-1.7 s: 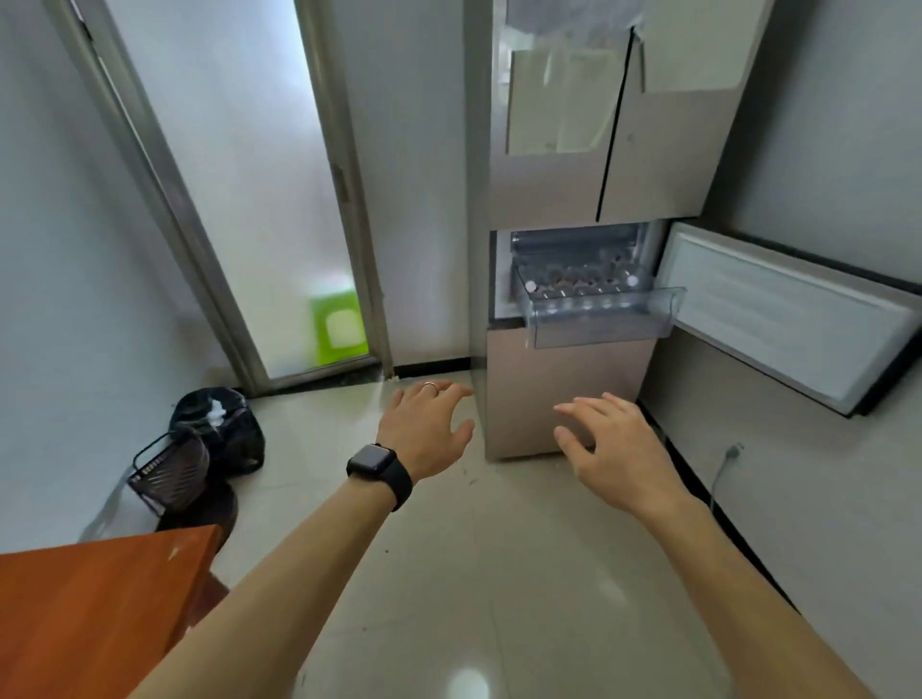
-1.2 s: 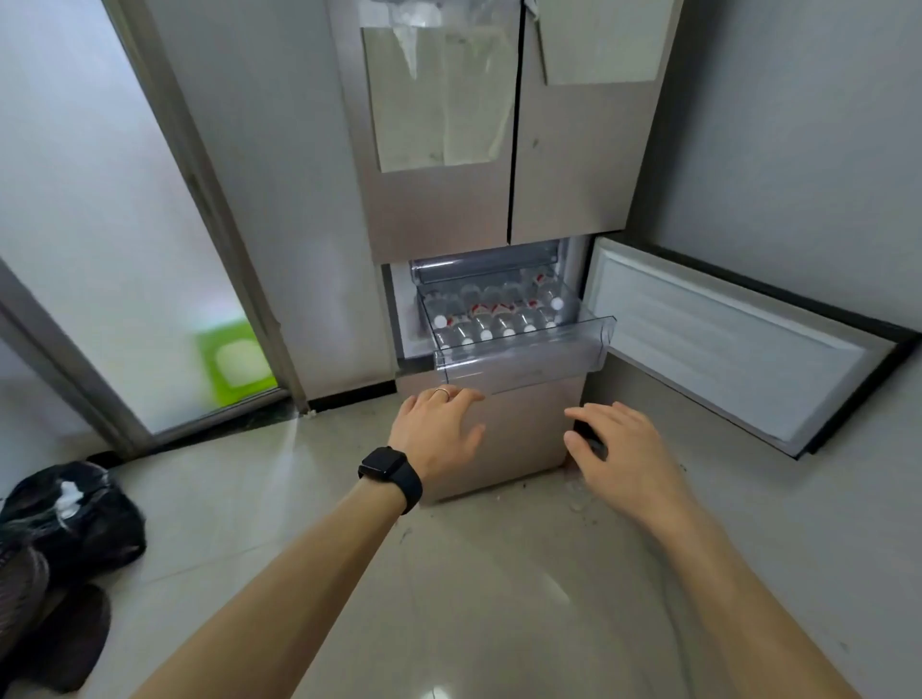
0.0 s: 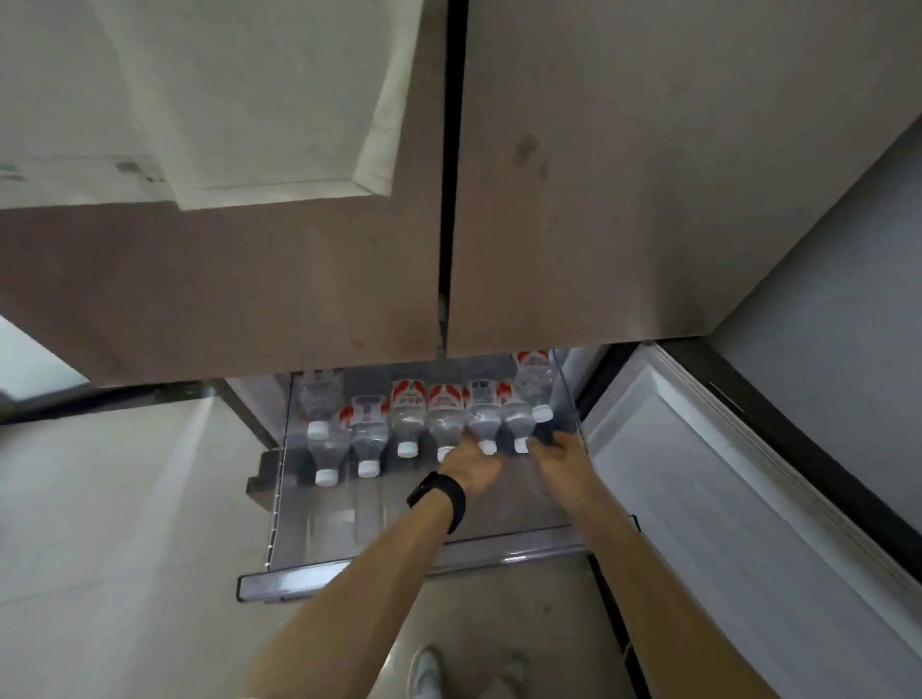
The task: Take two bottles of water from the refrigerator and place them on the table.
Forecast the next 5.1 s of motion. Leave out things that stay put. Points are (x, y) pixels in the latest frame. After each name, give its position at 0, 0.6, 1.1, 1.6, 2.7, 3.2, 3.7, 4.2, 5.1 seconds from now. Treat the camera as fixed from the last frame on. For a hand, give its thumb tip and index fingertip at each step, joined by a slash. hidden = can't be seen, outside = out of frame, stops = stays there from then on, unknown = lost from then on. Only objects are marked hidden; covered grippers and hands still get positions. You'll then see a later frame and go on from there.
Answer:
clear water bottle with white cap and red label: (484, 412) (485, 413) (487, 418) (439, 483) (446, 478) (363, 498) outside hidden hidden
clear water bottle with white cap and red label: (534, 379) (531, 386) (542, 402) (496, 462) (496, 469) (536, 498) outside hidden hidden
left hand: (512, 449)/(492, 431) (500, 437)/(492, 449) (496, 434)/(481, 455) (456, 447)/(419, 450) (463, 507)/(447, 462) (405, 506)/(362, 447) outside unknown
right hand: (523, 439)/(536, 437) (532, 415)/(522, 417) (553, 414)/(555, 431) (499, 448)/(512, 433) (472, 492)/(485, 462) (509, 545)/(530, 467) outside unknown

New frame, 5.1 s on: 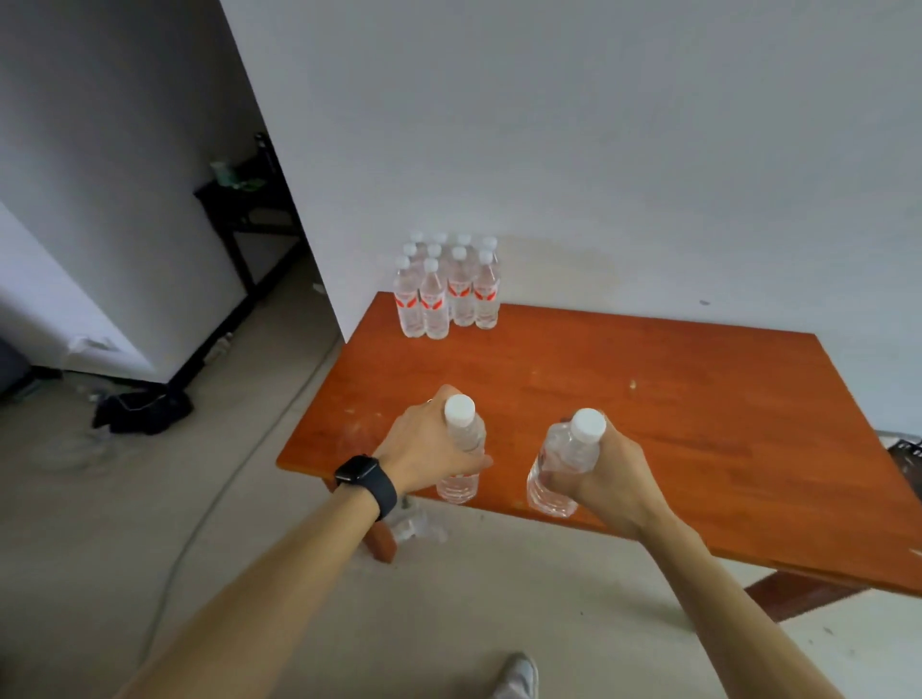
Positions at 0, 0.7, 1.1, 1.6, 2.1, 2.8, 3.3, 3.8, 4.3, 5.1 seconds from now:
clear water bottle with white cap and red label: (460, 451) (450, 326) (455, 291) (455, 277) (455, 280) (455, 277) (455, 274) (454, 274) hidden hidden
clear water bottle with white cap and red label: (566, 463) (498, 344) (494, 324) (482, 296) (483, 300) (482, 298) (481, 301) (481, 301) hidden hidden
left hand: (494, 456)/(467, 407) (468, 346)/(457, 320) (465, 315)/(462, 289) (463, 292)/(450, 265) (460, 295)/(456, 268) (460, 291)/(460, 264) (458, 280)/(463, 259) (569, 317)/(583, 308) outside unknown
right hand: (544, 473)/(562, 440) (482, 353)/(493, 328) (477, 328)/(493, 307) (469, 297)/(489, 280) (464, 304)/(493, 288) (463, 297)/(493, 288) (478, 304)/(507, 291) (606, 326)/(611, 315) outside unknown

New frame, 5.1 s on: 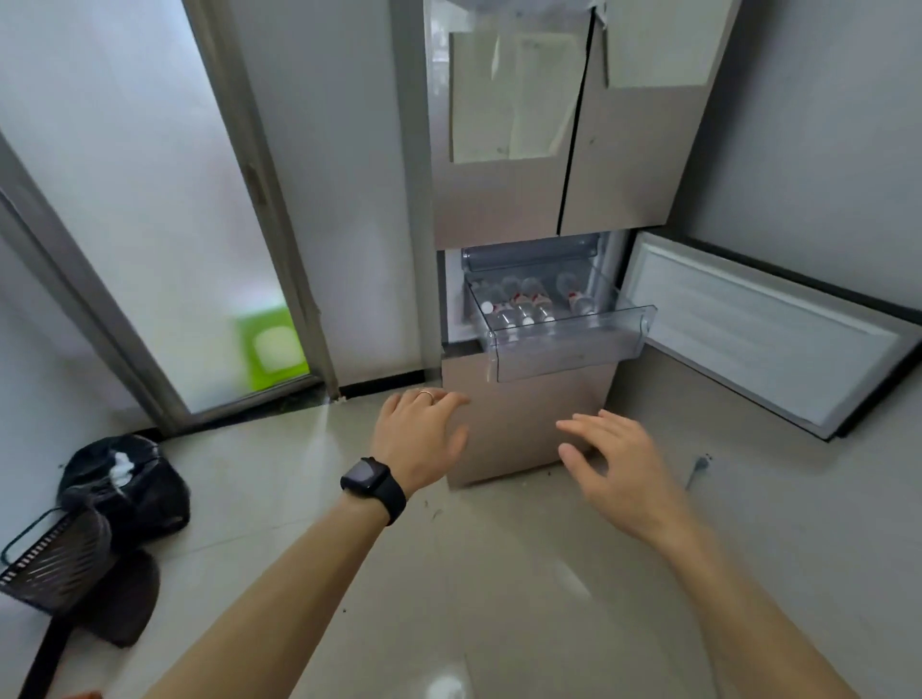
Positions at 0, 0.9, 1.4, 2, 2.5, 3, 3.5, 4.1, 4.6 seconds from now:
clear water bottle with white cap and red label: (540, 303) (540, 303) (540, 303) (550, 301) (565, 284) (576, 282) (573, 287) (567, 284) (570, 251)
clear water bottle with white cap and red label: (576, 297) (576, 297) (576, 297) (588, 288) (599, 279) (598, 276) (593, 285) (600, 284) (616, 249)
left hand: (464, 422)/(468, 393) (575, 301)/(569, 295) (562, 304)/(544, 309) (561, 309)/(560, 317) (556, 277)/(539, 273) (579, 276)/(566, 272) (581, 298)/(573, 281) (579, 292)/(566, 278) (590, 252)/(568, 234)
right hand: (562, 448)/(557, 426) (618, 292)/(613, 284) (590, 307)/(594, 306) unknown

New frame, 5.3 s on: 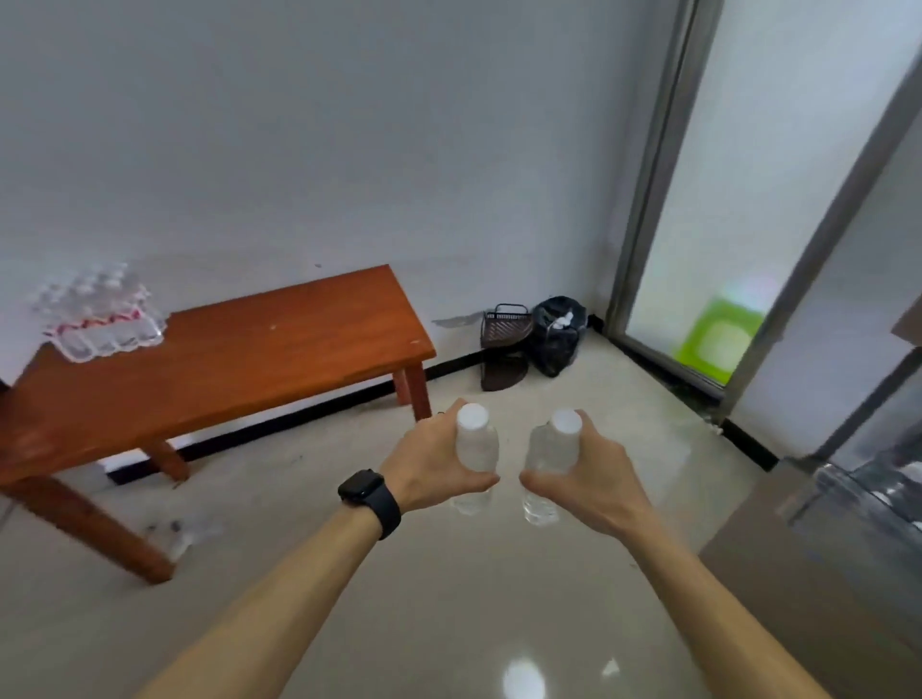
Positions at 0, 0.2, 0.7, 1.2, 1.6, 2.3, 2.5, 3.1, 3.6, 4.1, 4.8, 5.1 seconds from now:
clear water bottle with white cap and red label: (474, 458) (311, 481) (21, 527) (2, 423) (17, 382) (23, 339) (31, 335) (43, 339) (55, 342) stops
clear water bottle with white cap and red label: (550, 466) (387, 471) (142, 490) (69, 396) (70, 356) (74, 339) (75, 334) stops
left hand: (504, 476)/(484, 424) (339, 495)/(325, 449) (47, 530)/(36, 513) (24, 424)/(7, 409) (37, 375)/(19, 362) (34, 333)/(27, 326) (38, 332)/(33, 324) (48, 339)/(37, 333) (52, 347)/(50, 341) (54, 344)/(49, 337) (53, 357)/(58, 356) (126, 341)/(137, 338)
right hand: (523, 477)/(553, 438) (353, 491)/(385, 442) (108, 514)/(148, 457) (47, 415)/(72, 380) (51, 370)/(68, 342) (58, 343)/(82, 328) (61, 339)/(84, 322) (62, 346)/(88, 324) (61, 340)/(89, 328) (61, 334)/(86, 322) (87, 344)/(105, 340) (134, 337)/(148, 335)

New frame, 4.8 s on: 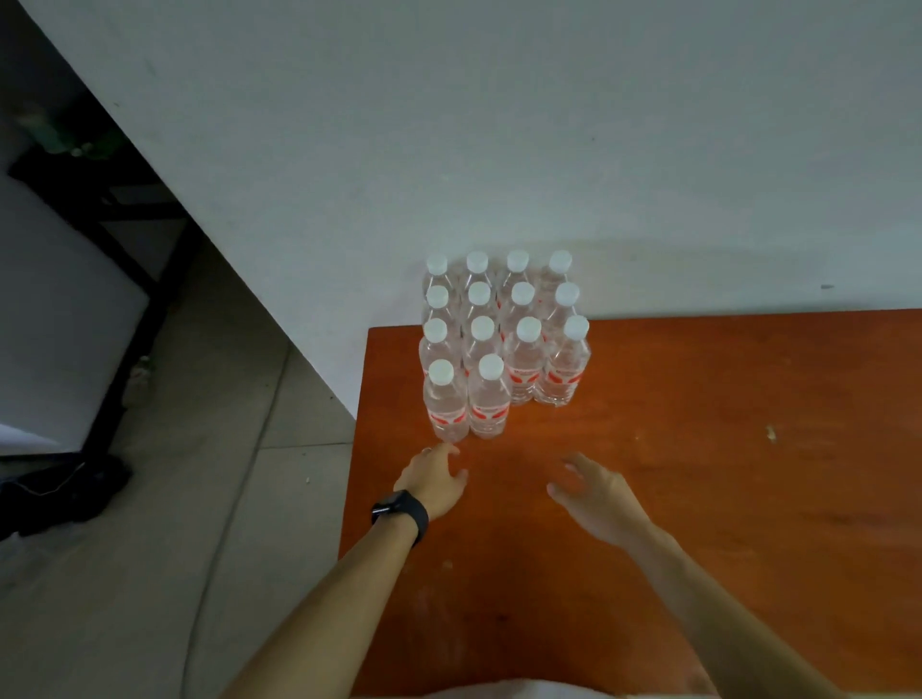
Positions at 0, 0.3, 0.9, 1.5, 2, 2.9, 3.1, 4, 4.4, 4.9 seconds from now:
left hand: (469, 468)/(460, 446) (647, 523)/(639, 491) outside unknown
right hand: (548, 481)/(553, 453) (719, 573)/(711, 539) unknown

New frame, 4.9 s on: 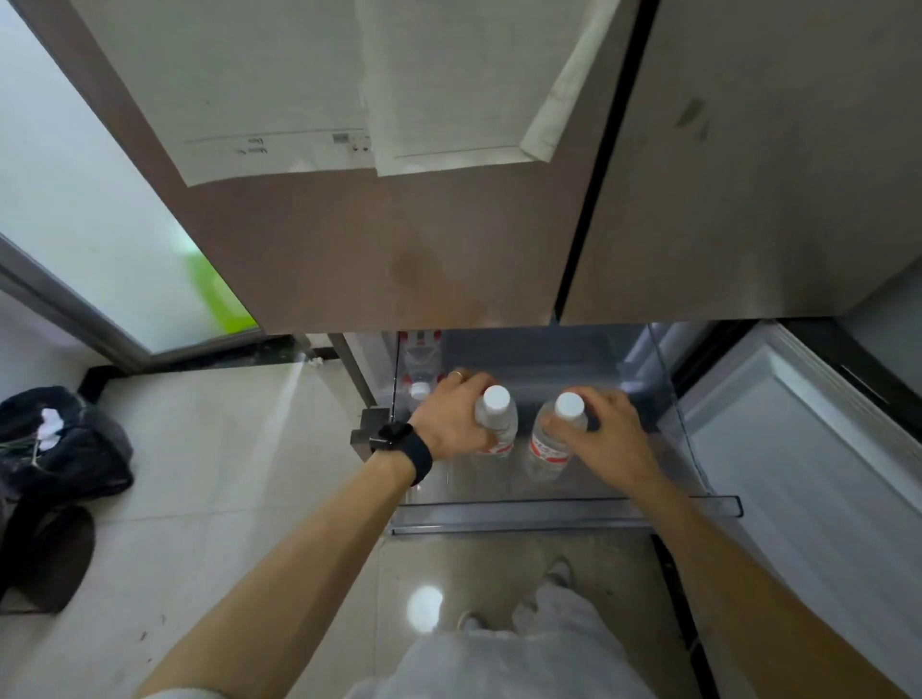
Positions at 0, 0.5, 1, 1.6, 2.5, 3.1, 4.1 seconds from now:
clear water bottle with white cap and red label: (496, 422) (499, 423) (473, 429) outside hidden hidden hidden
clear water bottle with white cap and red label: (555, 437) (554, 438) (576, 449) outside hidden hidden hidden
left hand: (497, 440)/(496, 393) (530, 440)/(502, 404) (504, 451)/(476, 401) outside unknown
right hand: (545, 423)/(558, 402) (521, 442)/(555, 413) (547, 449)/(579, 426) outside unknown

